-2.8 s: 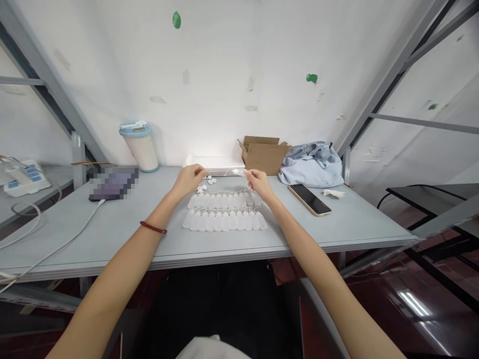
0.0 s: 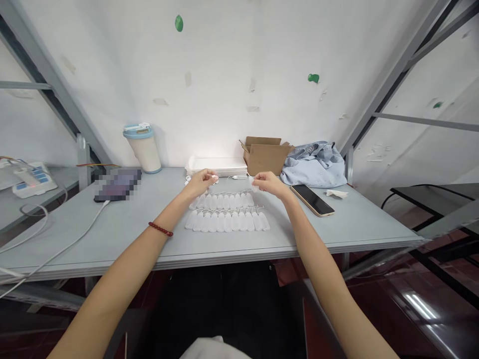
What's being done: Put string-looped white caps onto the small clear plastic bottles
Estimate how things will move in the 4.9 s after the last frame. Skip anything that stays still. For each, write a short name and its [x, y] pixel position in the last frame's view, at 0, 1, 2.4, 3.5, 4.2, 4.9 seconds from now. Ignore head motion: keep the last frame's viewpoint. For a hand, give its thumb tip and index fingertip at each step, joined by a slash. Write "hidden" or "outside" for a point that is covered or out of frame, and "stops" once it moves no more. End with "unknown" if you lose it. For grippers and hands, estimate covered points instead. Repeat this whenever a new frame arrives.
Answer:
small clear plastic bottle: [254, 182] [231, 187] [236, 183] stops
white cap with string loop: [215, 178] [226, 183] [229, 183] stops
left hand: [219, 177]/[217, 178] [231, 173]/[234, 185] [234, 179]/[227, 189] [234, 179]/[229, 191] stops
right hand: [254, 184]/[255, 186] [230, 189]/[230, 190] [235, 176]/[237, 180] [235, 179]/[236, 183] [237, 175]/[241, 184] [236, 178]/[238, 187]

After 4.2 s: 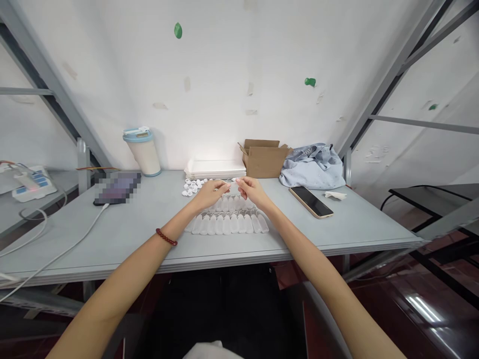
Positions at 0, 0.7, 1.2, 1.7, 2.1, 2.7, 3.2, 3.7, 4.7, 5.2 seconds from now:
small clear plastic bottle: [235, 187] [236, 187] [247, 182] [246, 182] [244, 184] [248, 185] [246, 187] [246, 187] hidden hidden
white cap with string loop: [228, 186] [231, 187] [242, 179] [239, 180] [238, 184] [240, 183] [240, 184] [240, 184] hidden hidden
small clear plastic bottle: hidden hidden [249, 202] [249, 202] [249, 202] [249, 202] [249, 202] [249, 201] [241, 182] [232, 188]
white cap with string loop: hidden hidden hidden hidden hidden hidden [198, 183] [200, 181] [219, 181] [225, 183]
left hand: [233, 185]/[231, 193] [233, 184]/[230, 194] [215, 180]/[217, 183] [189, 192]/[190, 190] [190, 194]/[191, 192] [194, 193]/[192, 195] [194, 188]/[197, 186] [200, 184]/[200, 184] [223, 183]/[221, 183] [227, 186]/[226, 185]
right hand: [235, 177]/[239, 187] [234, 181]/[237, 190] [242, 176]/[242, 182] [247, 183]/[244, 178] [246, 186]/[246, 181] [251, 183]/[248, 179] [251, 184]/[252, 184] [247, 202]/[256, 204] [240, 186]/[242, 187] [236, 193]/[238, 197]

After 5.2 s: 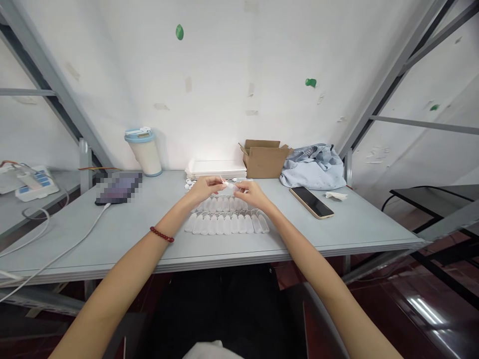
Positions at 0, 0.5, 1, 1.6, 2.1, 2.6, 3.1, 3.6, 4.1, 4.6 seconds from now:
left hand: [228, 186]/[226, 186] [228, 187]/[226, 188] [229, 189]/[228, 191] stops
right hand: [237, 193]/[238, 197] [233, 191]/[234, 193] [233, 189]/[234, 189] [233, 184]/[237, 193] [234, 180]/[242, 190] [233, 186]/[233, 185] [234, 181]/[240, 192] [234, 185]/[233, 188] [235, 179]/[243, 191] [232, 188]/[230, 184]

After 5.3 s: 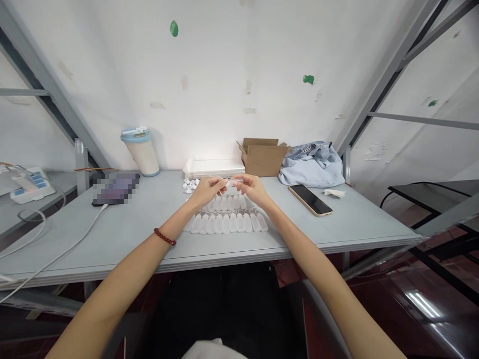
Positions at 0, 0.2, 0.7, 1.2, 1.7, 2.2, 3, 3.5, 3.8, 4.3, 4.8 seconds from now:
small clear plastic bottle: [233, 184] [234, 183] [233, 186] [231, 188] [235, 189] [247, 183] [246, 186] stops
white cap with string loop: [227, 184] [227, 183] [227, 185] [225, 186] [229, 188] [240, 181] [241, 186] stops
left hand: [231, 180]/[227, 189] [230, 179]/[226, 192] [230, 185]/[225, 195] [229, 186]/[226, 195] [231, 188]/[226, 196] [202, 178]/[203, 182] [196, 190]/[201, 188] [197, 191]/[201, 190] [198, 191]/[201, 190] [199, 191]/[200, 192] [201, 185]/[202, 185]
right hand: [233, 183]/[231, 181] [234, 184]/[232, 180] [232, 185]/[231, 186] [231, 185]/[234, 192] [233, 184]/[241, 192] [248, 184]/[243, 182] [251, 185]/[247, 179] [253, 186]/[249, 181] [248, 187]/[244, 186] [244, 188]/[245, 191] [241, 199]/[253, 201]

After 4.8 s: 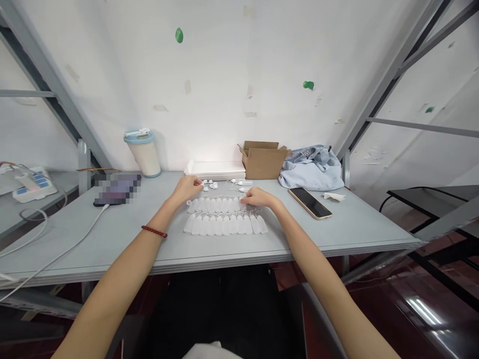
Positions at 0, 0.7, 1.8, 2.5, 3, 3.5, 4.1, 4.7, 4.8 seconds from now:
small clear plastic bottle: [243, 202] [242, 187] [231, 192] stops
white cap with string loop: [202, 182] [211, 185] [225, 190] stops
left hand: [202, 187]/[203, 187] [213, 187]/[211, 186] [228, 192]/[229, 193] [230, 191]/[227, 189] [232, 189]/[228, 193] [231, 186]/[224, 197] [233, 191]/[229, 192] [230, 185]/[226, 190] [230, 185]/[227, 189]
right hand: [241, 201]/[253, 203] [243, 191]/[245, 193] [234, 191]/[233, 196] [233, 183]/[233, 186] stops

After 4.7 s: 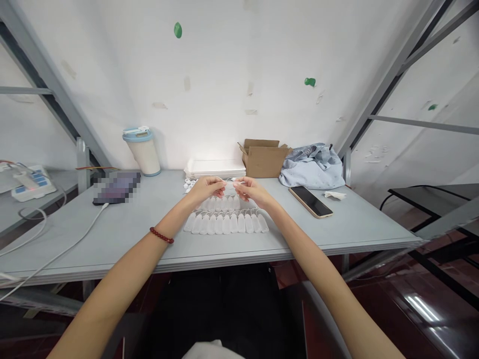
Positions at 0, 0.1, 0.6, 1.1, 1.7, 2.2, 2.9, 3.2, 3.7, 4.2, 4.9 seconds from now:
small clear plastic bottle: [231, 187] [231, 187] [233, 186] [233, 186] [233, 186] [235, 187] [235, 187] [236, 188] [249, 182] stops
white cap with string loop: [225, 185] [226, 185] [227, 185] [227, 185] [227, 186] [228, 186] [229, 187] [229, 188] [242, 182] [245, 184] [244, 186]
left hand: [230, 184]/[227, 189] [231, 184]/[227, 187] [231, 181]/[228, 189] [233, 187]/[228, 190] [231, 181]/[228, 194] [231, 189]/[228, 191] [233, 190]/[226, 199] [230, 191]/[226, 197] [209, 181]/[210, 187] [203, 188]/[207, 189] [208, 188]/[204, 196]
right hand: [232, 183]/[236, 185] [233, 183]/[237, 186] [235, 180]/[238, 185] [236, 181]/[238, 184] [236, 179]/[236, 184] [236, 178]/[244, 190] [236, 179]/[244, 191] [235, 180]/[241, 189] [252, 183]/[251, 180] [249, 188]/[248, 184] [249, 190]/[246, 190]

